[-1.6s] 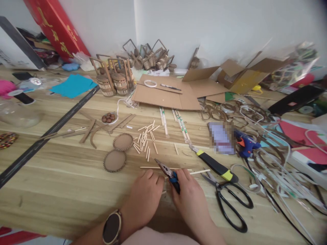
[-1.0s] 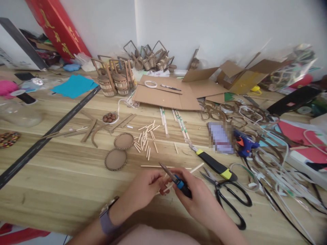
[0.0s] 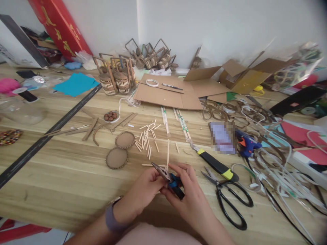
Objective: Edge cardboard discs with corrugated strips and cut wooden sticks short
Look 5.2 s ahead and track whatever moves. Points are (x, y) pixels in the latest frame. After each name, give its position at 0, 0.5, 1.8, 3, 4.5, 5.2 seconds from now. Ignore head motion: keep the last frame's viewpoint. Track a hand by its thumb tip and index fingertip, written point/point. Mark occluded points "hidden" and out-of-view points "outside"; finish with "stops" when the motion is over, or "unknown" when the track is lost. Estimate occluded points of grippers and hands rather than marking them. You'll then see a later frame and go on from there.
blue-handled pliers: (170, 181) (191, 203) (182, 196) (184, 191) (197, 175) (173, 179)
long wooden stick: (168, 165) (171, 173) (178, 180) (169, 160) (160, 169) (168, 182)
short wooden stick: (164, 189) (165, 187) (169, 194) (160, 173) (158, 170) hidden
left hand: (176, 174)/(173, 183) (172, 186)/(170, 195) (177, 195)/(175, 204) (164, 172)/(164, 185) (166, 169)/(162, 183) (179, 184)/(174, 194)
right hand: (169, 187)/(167, 168) (193, 223)/(185, 216) (180, 212)/(177, 212) (178, 197)/(176, 198) (183, 178)/(183, 183) (175, 188)/(164, 163)

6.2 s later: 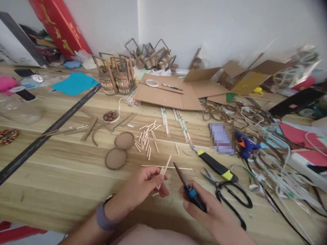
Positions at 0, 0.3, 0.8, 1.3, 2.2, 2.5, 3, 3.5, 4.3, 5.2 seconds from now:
blue-handled pliers: (190, 191) (189, 201) (182, 196) (182, 196) (182, 195) (182, 194) (184, 177) (174, 175) (175, 174) (176, 179)
long wooden stick: (165, 172) (170, 178) (174, 186) (174, 186) (175, 184) (175, 184) (173, 180) (168, 177) (168, 182) (167, 178)
short wooden stick: (160, 176) (165, 183) (168, 191) (168, 190) (168, 186) (169, 187) hidden hidden (165, 179) (164, 176)
left hand: (170, 174)/(168, 184) (172, 183)/(170, 193) (179, 191)/(175, 203) (179, 191)/(176, 204) (178, 183)/(172, 198) (177, 183)/(171, 200) (166, 181)/(164, 192) (159, 182)/(164, 186) (176, 178)/(171, 184) (175, 176)/(173, 187)
right hand: (182, 200)/(179, 196) (188, 216)/(183, 212) (182, 210)/(178, 206) (183, 213)/(176, 206) (181, 210)/(174, 202) (179, 207)/(173, 202) (181, 180)/(177, 172) (175, 180)/(175, 182) (172, 185)/(168, 175) (167, 186)/(170, 167)

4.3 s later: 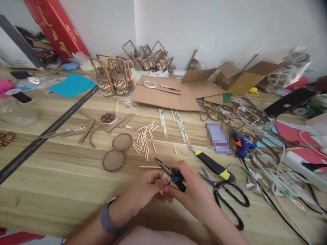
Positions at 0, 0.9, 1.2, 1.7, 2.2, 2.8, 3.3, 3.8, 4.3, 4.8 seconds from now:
blue-handled pliers: (173, 175) (174, 180) (180, 167) (174, 169) (176, 176) (175, 179) (181, 177) (171, 190) (185, 191) (182, 193)
long wooden stick: (166, 182) (164, 179) (161, 177) hidden hidden hidden hidden hidden hidden hidden
long wooden stick: (158, 167) (158, 167) (158, 167) (163, 170) (161, 176) (162, 149) (154, 144) (160, 146) (167, 148) (178, 166)
short wooden stick: (163, 180) (162, 176) (159, 178) (157, 174) (154, 175) (161, 169) (156, 166) (161, 171) (160, 173) (166, 186)
left hand: (173, 178)/(169, 185) (172, 176)/(170, 187) (161, 177)/(163, 185) (153, 175)/(157, 172) (146, 174)/(149, 178) (173, 167)/(169, 177) (166, 164)/(167, 176) (170, 170)/(168, 181) (168, 174)/(168, 184) (179, 188)/(179, 201)
right hand: (170, 186)/(166, 176) (165, 187)/(167, 168) (180, 170)/(176, 163) (183, 173)/(173, 168) (188, 174)/(175, 172) (165, 186)/(167, 175) (167, 180)/(171, 175) (165, 196)/(161, 190) (185, 208)/(177, 197) (191, 217)/(180, 205)

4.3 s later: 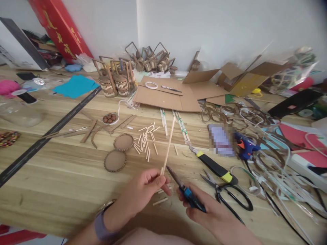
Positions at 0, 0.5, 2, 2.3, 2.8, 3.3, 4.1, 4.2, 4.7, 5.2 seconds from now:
blue-handled pliers: (186, 193) (183, 195) (181, 195) (179, 193) (186, 181) (173, 174) (176, 182) (175, 183) (175, 179) (168, 180)
long wooden stick: (168, 149) (179, 167) (180, 169) (180, 168) (188, 169) (192, 172) (182, 177) (181, 178) (170, 171) (167, 163)
short wooden stick: (161, 174) (168, 187) (168, 189) (167, 187) hidden hidden (162, 177) stops
left hand: (169, 175)/(169, 185) (181, 190)/(180, 204) (179, 188)/(180, 207) (176, 185)/(173, 201) (163, 183)/(166, 189) (158, 182)/(165, 183) (170, 173)/(167, 185) (172, 175)/(170, 187) (172, 177)/(168, 193) (173, 173)/(172, 182)
right hand: (186, 210)/(179, 199) (192, 220)/(181, 207) (186, 215)/(179, 210) (179, 208)/(174, 204) (183, 181)/(177, 179) (176, 178)/(174, 178) (171, 186)/(166, 181) (171, 188)/(164, 176) (172, 183)/(165, 165) (166, 188)/(164, 166)

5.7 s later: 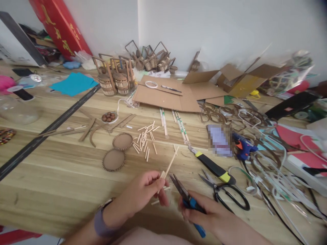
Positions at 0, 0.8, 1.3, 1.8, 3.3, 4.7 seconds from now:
blue-handled pliers: (188, 201) (180, 196) (181, 197) (179, 195) (178, 177) (174, 179)
long wooden stick: (169, 169) (177, 178) (178, 179) (178, 177) (176, 177) (168, 178)
short wooden stick: (161, 178) (166, 189) (168, 189) (166, 187) hidden (164, 180)
left hand: (169, 177)/(167, 189) (178, 188)/(173, 203) (177, 190)/(172, 206) (174, 186)/(170, 201) (156, 182)/(158, 188) (174, 181)/(170, 194)
right hand: (184, 212)/(182, 212) (175, 208)/(169, 206) (172, 204)/(167, 204) (170, 202)/(163, 199) (174, 176)/(177, 181) (171, 184)/(162, 167)

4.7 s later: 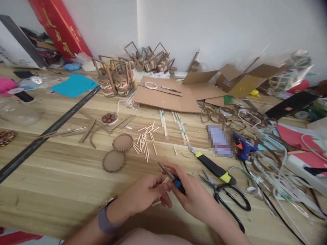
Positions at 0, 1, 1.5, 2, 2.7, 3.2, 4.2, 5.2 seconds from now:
blue-handled pliers: (174, 180) (180, 178) (168, 192) (182, 194) (179, 191) stops
long wooden stick: (168, 179) (158, 163) (161, 163) (168, 176) (171, 180) (172, 180) (173, 178) (173, 177)
short wooden stick: (165, 181) (154, 167) (156, 168) (161, 179) (164, 183) (164, 183) (163, 178) (163, 177)
left hand: (174, 182)/(170, 194) (164, 166)/(165, 175) (166, 168)/(166, 177) (171, 180)/(169, 197) (176, 183)/(174, 204) (174, 182)/(170, 197) (174, 180)/(165, 194) (166, 178)/(165, 190)
right hand: (171, 185)/(162, 167) (163, 184)/(171, 173) (166, 202)/(161, 194) (186, 215)/(177, 205) (184, 213)/(172, 204) (177, 206)/(174, 203) (176, 208)/(171, 204) (174, 202)/(172, 201)

